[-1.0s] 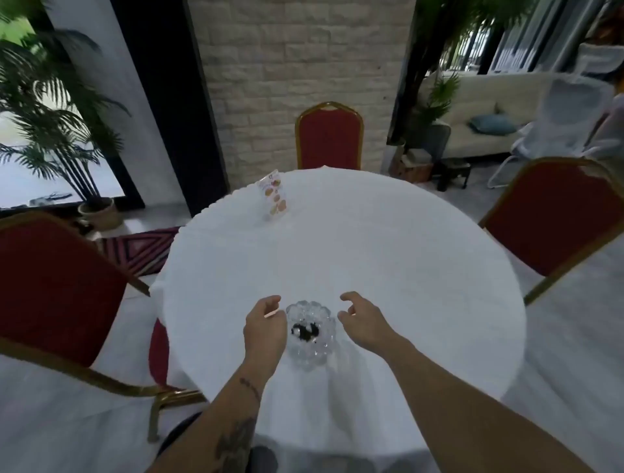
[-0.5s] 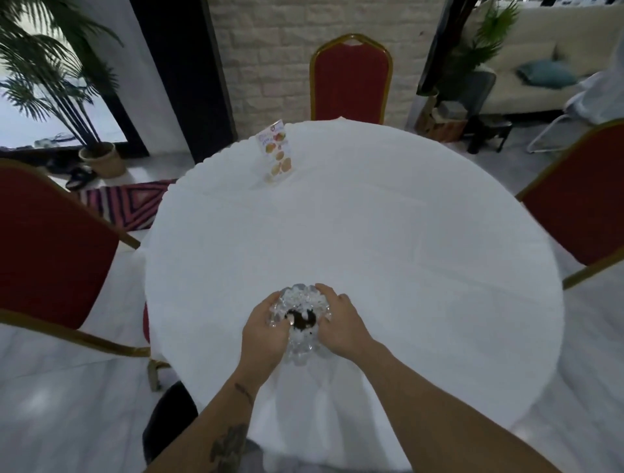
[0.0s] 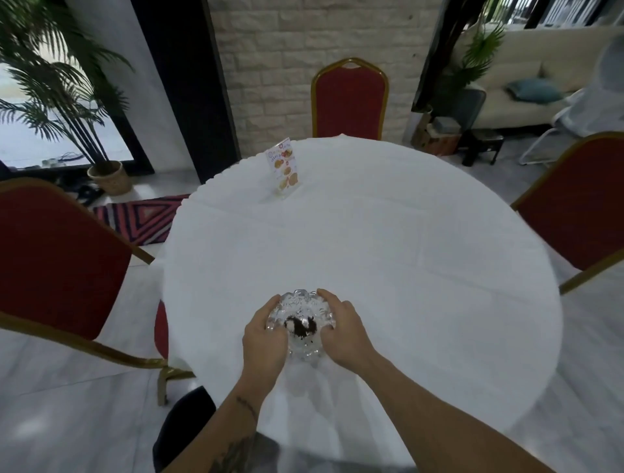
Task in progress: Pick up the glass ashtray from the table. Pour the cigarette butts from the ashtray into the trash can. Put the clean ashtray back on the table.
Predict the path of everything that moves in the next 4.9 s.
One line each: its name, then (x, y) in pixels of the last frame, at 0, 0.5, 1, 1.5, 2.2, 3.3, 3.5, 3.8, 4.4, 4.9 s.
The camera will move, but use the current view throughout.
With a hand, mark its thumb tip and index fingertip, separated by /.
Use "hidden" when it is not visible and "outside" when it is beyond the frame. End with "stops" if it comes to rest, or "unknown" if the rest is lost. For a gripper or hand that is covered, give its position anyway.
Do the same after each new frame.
glass ashtray: (302, 323) (176, 394) (93, 465) (142, 461) (199, 429) (191, 445) (189, 447) (188, 447) (188, 441) (184, 450)
dark cigarette butts: (302, 326) (173, 398) (92, 465) (141, 461) (199, 429) hidden hidden hidden hidden hidden
left hand: (279, 330)/(282, 295) (142, 393)/(160, 350) (70, 458)/(77, 413) (118, 461)/(139, 417) (185, 431)/(191, 411) (178, 453)/(182, 433) (174, 452)/(181, 435) (169, 453)/(180, 439) (170, 447)/(179, 435) (167, 457)/(175, 438)
right hand: (329, 328)/(317, 291) (218, 405)/(204, 354) (118, 458)/(124, 414) (154, 463)/(157, 425) (216, 429)/(204, 416) (217, 445)/(193, 426) (211, 446)/(187, 433) (213, 443)/(188, 431) (218, 432)/(190, 423) (207, 446)/(189, 423)

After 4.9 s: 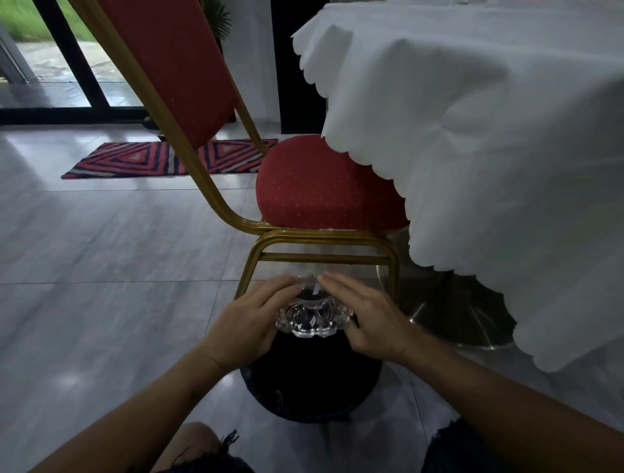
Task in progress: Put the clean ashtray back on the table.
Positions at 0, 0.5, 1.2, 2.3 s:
glass ashtray: (313, 308) (308, 325) (226, 72) outside
left hand: (284, 315)/(302, 285) (280, 308)/(286, 285) (138, 28)/(172, 33) outside
right hand: (343, 319)/(320, 272) (328, 317)/(319, 279) (295, 47)/(252, 14) outside

